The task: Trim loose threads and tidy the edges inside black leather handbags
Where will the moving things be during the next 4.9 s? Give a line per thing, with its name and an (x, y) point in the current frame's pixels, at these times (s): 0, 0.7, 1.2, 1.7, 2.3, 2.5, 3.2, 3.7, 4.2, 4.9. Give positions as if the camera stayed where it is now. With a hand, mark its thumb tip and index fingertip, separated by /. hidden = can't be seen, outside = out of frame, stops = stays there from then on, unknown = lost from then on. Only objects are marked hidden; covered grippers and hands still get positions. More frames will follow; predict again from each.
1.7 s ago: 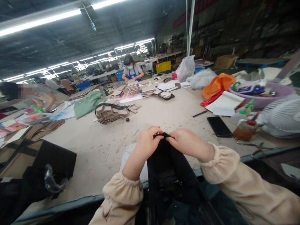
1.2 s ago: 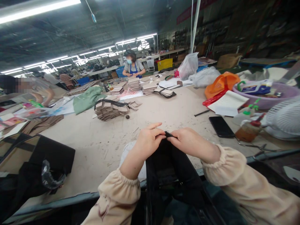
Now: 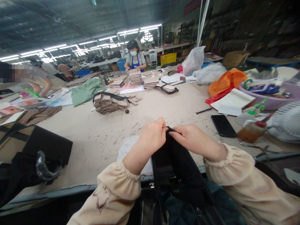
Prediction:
black leather handbag with black lining: (174, 166) (174, 166) (169, 166) (167, 167) (169, 167) (173, 167) (170, 167) (170, 168) (166, 171) (167, 175)
left hand: (165, 128)/(164, 128) (166, 129)/(168, 129) (161, 130)/(165, 128) (160, 134)/(164, 132) (157, 136)/(161, 133) (154, 134)/(154, 139) (153, 134)/(156, 137) (150, 135)/(153, 131) (150, 133)/(147, 135) (152, 132)/(147, 135)
right hand: (171, 132)/(176, 140) (172, 132)/(174, 138) (171, 131)/(175, 139) (172, 132)/(172, 139) (172, 131)/(173, 139) (172, 131)/(173, 138) (162, 133)/(165, 133) (163, 131)/(169, 134) (161, 130)/(167, 132) (169, 140)/(172, 140)

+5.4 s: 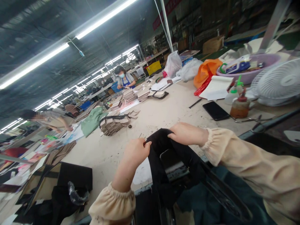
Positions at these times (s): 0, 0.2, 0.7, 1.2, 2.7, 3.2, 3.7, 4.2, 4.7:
black leather handbag with black lining: (172, 166) (171, 165) (169, 164) (171, 164) (177, 159) (176, 159) (174, 158) stops
left hand: (151, 143)/(145, 149) (150, 141)/(146, 147) (151, 142)/(146, 148) (162, 131)/(163, 134) (161, 129)/(165, 127) (161, 129)/(162, 128) (160, 130)/(159, 132) stops
right hand: (169, 134)/(173, 137) (169, 134)/(173, 138) (167, 133)/(171, 137) (168, 134)/(170, 136) (163, 128)/(168, 129) (160, 128)/(169, 132) stops

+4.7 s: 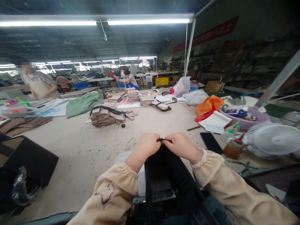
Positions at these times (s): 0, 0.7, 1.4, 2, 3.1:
black leather handbag with black lining: (169, 179) (167, 171) (166, 165) (167, 168) (174, 175)
left hand: (159, 142)/(159, 144) (159, 142)/(161, 142) (162, 142)/(167, 142) (161, 141)/(163, 141) (164, 140)/(165, 140)
right hand: (164, 141)/(168, 147) (168, 143)/(172, 148) (171, 148)/(173, 151) (167, 140)/(168, 144) (182, 159)/(192, 169)

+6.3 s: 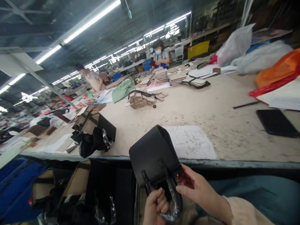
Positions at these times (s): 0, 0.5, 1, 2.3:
black leather handbag with black lining: (155, 159) (152, 160) (158, 166) (169, 190)
left hand: (161, 190)/(157, 200) (155, 199)/(149, 209) unknown
right hand: (177, 187)/(172, 167) (182, 171)/(174, 169) (183, 163)/(182, 174) outside

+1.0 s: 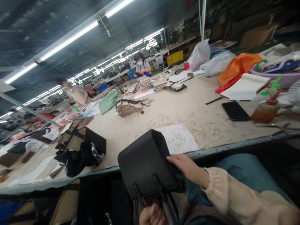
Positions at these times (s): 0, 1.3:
black leather handbag with black lining: (146, 166) (160, 186)
right hand: (167, 157)/(168, 168) (224, 213)/(209, 224)

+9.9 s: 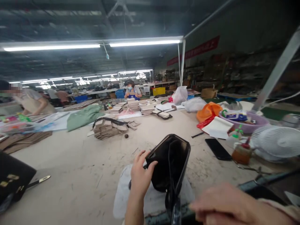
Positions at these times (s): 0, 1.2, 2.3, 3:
left hand: (154, 160)/(150, 152) (155, 159)/(156, 154) (157, 158)/(159, 155) (158, 158)/(159, 157)
right hand: (201, 201)/(187, 195) (159, 154)/(164, 155) (164, 152)/(167, 153) (166, 148)/(170, 150)

